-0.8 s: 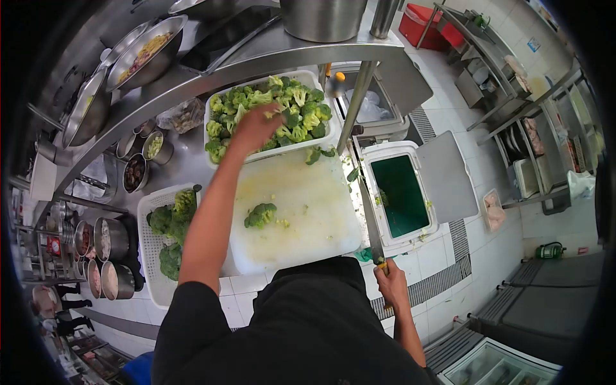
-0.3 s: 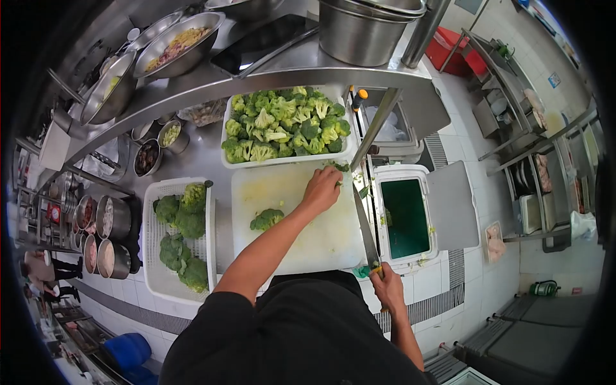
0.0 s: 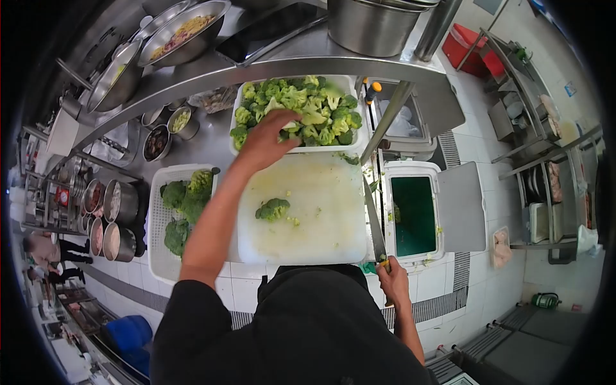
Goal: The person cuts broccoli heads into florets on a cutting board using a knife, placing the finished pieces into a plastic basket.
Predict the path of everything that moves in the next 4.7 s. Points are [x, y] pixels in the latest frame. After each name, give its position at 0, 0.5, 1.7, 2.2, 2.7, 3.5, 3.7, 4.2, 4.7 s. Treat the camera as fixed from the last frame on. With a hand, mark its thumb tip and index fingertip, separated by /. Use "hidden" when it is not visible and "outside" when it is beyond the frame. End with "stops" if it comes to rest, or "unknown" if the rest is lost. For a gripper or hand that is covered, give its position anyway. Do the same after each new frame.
long knife with yellow handle: [375, 227] [374, 217] [279, 252] [364, 206] [332, 220] [292, 197] [290, 193] [279, 200] [280, 197]
large broccoli floret: [273, 209] [291, 170] hidden hidden hidden hidden hidden hidden hidden
broccoli head: [177, 236] [177, 236] [177, 236] [173, 232] [153, 230] [284, 230] [286, 229] stops
left hand: [294, 150]/[300, 122] [293, 177]/[296, 157] [249, 239]/[250, 233] [184, 236]/[170, 227] [148, 237]/[142, 227] [283, 237]/[272, 220] [291, 243]/[283, 225] [291, 240]/[282, 224] [295, 237]/[285, 221]
right hand: [379, 266]/[384, 266] [381, 251]/[386, 249] [309, 269]/[314, 260] [366, 241]/[372, 241] [343, 255]/[349, 250] [311, 234]/[315, 225] [310, 235]/[314, 226] [307, 233]/[311, 225] [308, 226]/[313, 218]

